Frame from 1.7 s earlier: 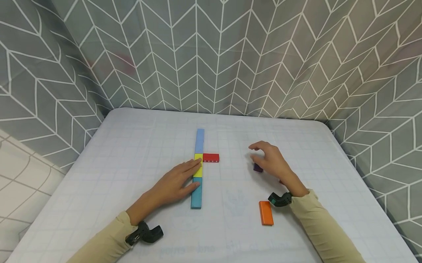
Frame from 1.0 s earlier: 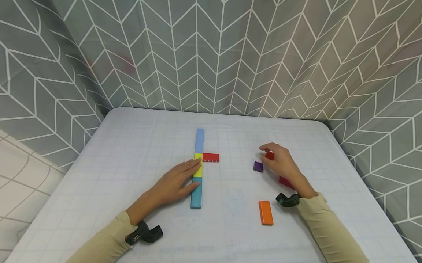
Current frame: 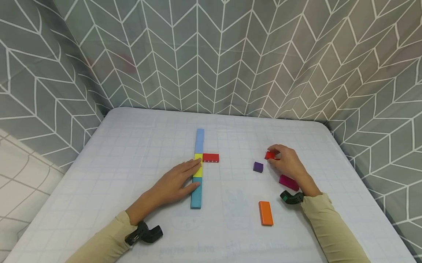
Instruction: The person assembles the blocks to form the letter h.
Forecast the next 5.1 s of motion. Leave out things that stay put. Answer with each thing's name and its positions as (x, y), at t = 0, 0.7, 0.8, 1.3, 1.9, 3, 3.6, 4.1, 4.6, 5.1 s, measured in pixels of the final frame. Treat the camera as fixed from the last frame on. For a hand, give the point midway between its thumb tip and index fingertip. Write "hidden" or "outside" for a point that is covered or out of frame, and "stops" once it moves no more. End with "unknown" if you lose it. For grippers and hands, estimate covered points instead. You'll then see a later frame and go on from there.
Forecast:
small red square block: (270, 155) (269, 155) (268, 155) (265, 155) (255, 156) (234, 156) (228, 157) (225, 158) stops
right hand: (269, 156) (268, 156) (267, 156) (264, 156) (253, 158) (231, 158) (226, 159) (222, 160) stops

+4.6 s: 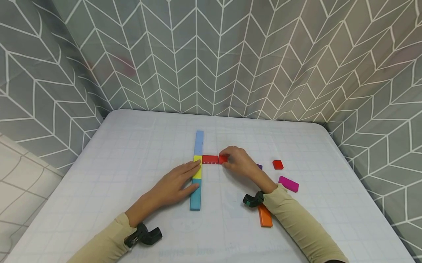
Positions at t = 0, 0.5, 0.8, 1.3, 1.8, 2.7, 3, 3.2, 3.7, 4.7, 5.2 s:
right hand: (220, 161) (220, 161) (220, 161) (220, 161) (228, 158) (248, 158) (253, 158) (257, 158) (265, 160) (274, 164) (276, 163)

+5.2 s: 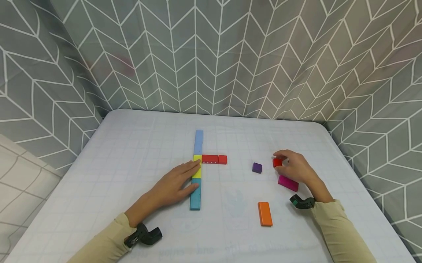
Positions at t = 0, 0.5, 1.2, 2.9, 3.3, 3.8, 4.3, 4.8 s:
small red square block: (278, 163) (277, 162) (273, 160) (252, 156) (247, 155) (240, 156) (235, 157) (233, 158)
right hand: (276, 163) (276, 163) (272, 162) (249, 158) (244, 157) (238, 157) (232, 159) (229, 161)

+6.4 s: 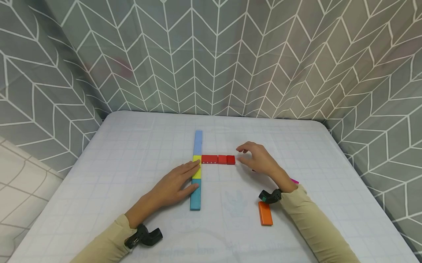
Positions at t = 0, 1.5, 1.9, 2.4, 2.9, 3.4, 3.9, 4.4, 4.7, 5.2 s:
small purple square block: hidden (256, 167) (257, 167) (257, 167) (257, 166) (254, 165) (248, 165) (243, 166) (239, 167) (234, 167)
right hand: (237, 155) (254, 164) stops

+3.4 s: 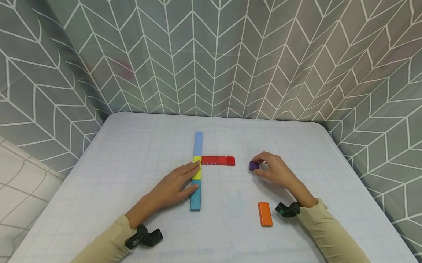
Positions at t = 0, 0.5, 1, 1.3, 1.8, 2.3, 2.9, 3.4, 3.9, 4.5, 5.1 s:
small purple square block: (254, 166) (249, 166) (243, 167) (239, 167) (234, 168) (232, 168) stops

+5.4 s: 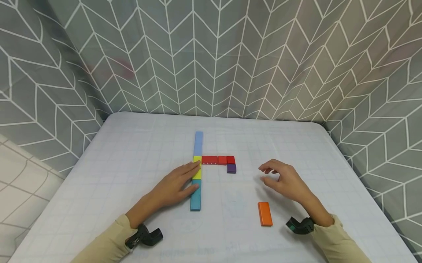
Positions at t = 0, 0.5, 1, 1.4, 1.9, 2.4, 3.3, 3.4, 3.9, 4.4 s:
orange rectangular block: (265, 214) (265, 214) (265, 213) (264, 212) (263, 206) (259, 194) (247, 184) (245, 182) (239, 180) (235, 181)
right hand: (261, 176) (261, 194) (261, 217) (263, 217) (262, 211) (259, 199) (246, 187) (244, 186) (238, 183) (233, 185)

